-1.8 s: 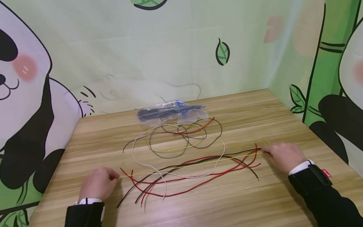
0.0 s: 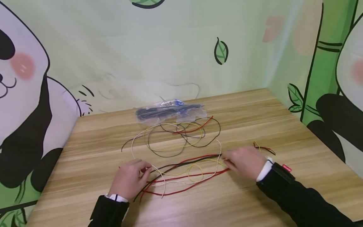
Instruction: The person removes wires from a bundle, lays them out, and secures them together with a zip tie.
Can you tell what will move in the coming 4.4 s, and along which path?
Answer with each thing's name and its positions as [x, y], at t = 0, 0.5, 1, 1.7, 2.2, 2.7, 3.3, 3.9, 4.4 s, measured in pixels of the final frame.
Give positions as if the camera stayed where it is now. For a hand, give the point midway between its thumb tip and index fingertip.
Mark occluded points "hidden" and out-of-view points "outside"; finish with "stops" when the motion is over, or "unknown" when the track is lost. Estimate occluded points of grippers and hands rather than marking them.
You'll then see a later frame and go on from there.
thin yellow wire: [193, 166] [195, 165] [201, 147] [199, 142] [192, 140] [191, 149] [192, 153] [189, 165] [190, 164]
left hand: [152, 165] [175, 161] [192, 150] [182, 147] [152, 148] [143, 159] [130, 167] [124, 176] [127, 176]
right hand: [220, 158] [211, 155] [206, 146] [220, 132] [230, 131] [234, 135] [249, 137] [252, 149] [249, 152]

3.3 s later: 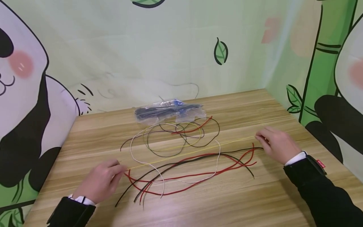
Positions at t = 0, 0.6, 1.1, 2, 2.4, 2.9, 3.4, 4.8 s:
thin yellow wire: [191, 153] [188, 165] [189, 164] [184, 164] stops
white wire: [132, 142] [132, 142] [132, 142] [132, 142] [132, 142] [129, 143] [128, 143] [157, 146]
left hand: [129, 167] [123, 176] [125, 176] [121, 161] [123, 155] [124, 156] [125, 156] [124, 153]
right hand: [248, 137] [251, 149] [248, 152] [207, 142] [163, 154] [155, 160] [151, 151] [163, 143]

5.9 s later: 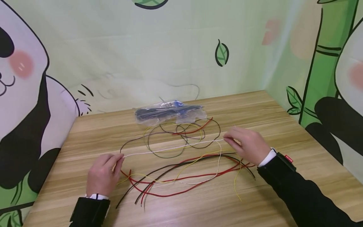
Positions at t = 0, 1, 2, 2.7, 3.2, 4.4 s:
white wire: [179, 148] [190, 153] [192, 171] [191, 171] [191, 171] [203, 160]
left hand: [126, 153] [132, 160] [136, 171] [135, 168] [137, 166] [132, 161]
right hand: [218, 137] [242, 136] [240, 150] [240, 146] [236, 139] [152, 161]

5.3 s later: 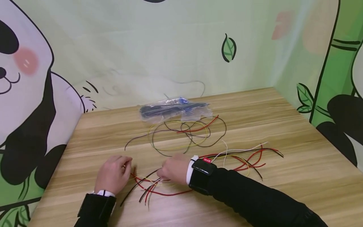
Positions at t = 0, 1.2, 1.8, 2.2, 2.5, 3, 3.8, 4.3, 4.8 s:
white wire: [214, 158] [201, 165] [201, 164] [202, 167] [201, 169] [212, 167] stops
thin dark brown wire: [200, 146] [200, 146] [200, 146] [200, 146] [200, 146] [189, 138] [185, 152] [183, 156] [181, 155]
left hand: [133, 157] [157, 179] [156, 179] [157, 175] [154, 170] [152, 168] [182, 151] [172, 155] [150, 161]
right hand: [165, 173] [203, 147] [222, 142] [216, 139] [202, 143] [198, 140] [187, 148] [197, 148] [209, 143]

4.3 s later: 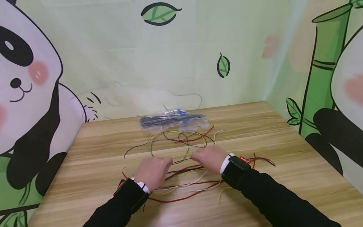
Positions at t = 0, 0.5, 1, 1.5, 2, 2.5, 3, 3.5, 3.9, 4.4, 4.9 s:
thin dark brown wire: [181, 161] [179, 159] [177, 157] [181, 157] [190, 160] [192, 168] [192, 169] stops
left hand: [170, 161] [149, 167] [134, 170] [125, 171] [122, 173] [125, 180] [129, 182] [135, 177] [137, 176] [149, 168] [146, 171]
right hand: [194, 155] [205, 150] [216, 143] [228, 140] [248, 147] [250, 156] [248, 160] [246, 155] [243, 153] [218, 143] [214, 127]

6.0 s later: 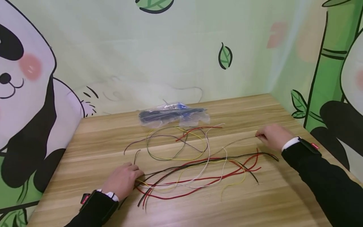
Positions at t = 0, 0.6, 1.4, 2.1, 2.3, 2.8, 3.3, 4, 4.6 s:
thin yellow wire: [196, 158] [196, 158] [196, 158] [186, 159] [186, 157] [180, 155] [178, 149] [183, 157] [193, 165]
left hand: [140, 172] [144, 170] [162, 158] [175, 157] [173, 156] [156, 157] [143, 157] [133, 172] [136, 173]
right hand: [248, 136] [251, 157] [208, 149] [195, 150] [193, 147] [201, 145] [205, 138] [226, 140] [243, 154]

